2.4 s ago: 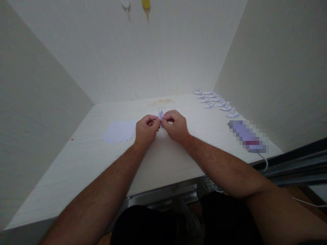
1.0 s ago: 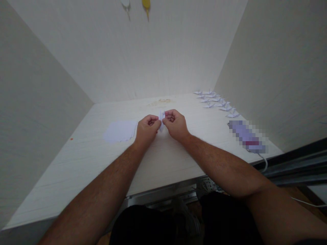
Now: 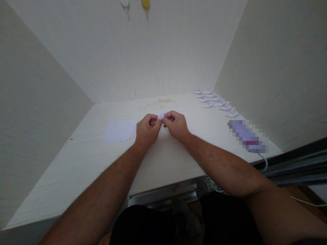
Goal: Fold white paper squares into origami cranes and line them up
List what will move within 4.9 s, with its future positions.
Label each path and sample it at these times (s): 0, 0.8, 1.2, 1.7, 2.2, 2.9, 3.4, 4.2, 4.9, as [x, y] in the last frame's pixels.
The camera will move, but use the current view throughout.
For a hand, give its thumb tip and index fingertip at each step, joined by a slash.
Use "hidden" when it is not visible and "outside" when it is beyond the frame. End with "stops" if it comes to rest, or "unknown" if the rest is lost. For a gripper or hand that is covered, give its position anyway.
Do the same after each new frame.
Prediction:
white paper crane: [161, 118] [160, 121] [159, 124] [161, 122] [163, 121] stops

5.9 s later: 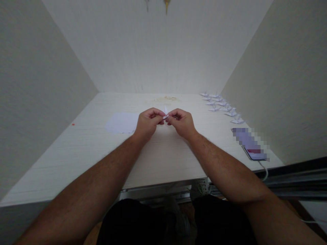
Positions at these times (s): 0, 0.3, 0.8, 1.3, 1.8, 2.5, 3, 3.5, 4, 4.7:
left hand: [165, 118]/[163, 116] [167, 118]/[164, 117] [165, 119]/[162, 119] [165, 118]/[162, 116] [167, 119]/[166, 118] [170, 121]/[168, 120] [166, 121]/[165, 120] [164, 120]/[163, 119] [166, 119]/[166, 115] [165, 118]/[164, 115]
right hand: [166, 117]/[168, 118] [167, 116]/[170, 116] [168, 117]/[170, 118] [168, 116]/[172, 115] [167, 119]/[171, 113] [169, 117]/[171, 118] [169, 117]/[170, 114] [171, 114]/[172, 115] [165, 117]/[168, 117] [166, 116]/[168, 117]

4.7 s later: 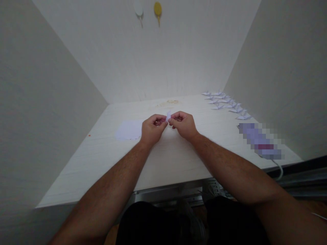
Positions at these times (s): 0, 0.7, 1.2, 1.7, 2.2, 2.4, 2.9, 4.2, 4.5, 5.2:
right hand: [168, 119]/[171, 120] [169, 117]/[169, 119] [171, 118]/[168, 118] [170, 118]/[170, 118] [170, 118]/[170, 118] [169, 118]/[171, 118] [168, 118]/[170, 118] [169, 118]/[174, 112] [167, 118]/[170, 118] [171, 119]/[171, 118]

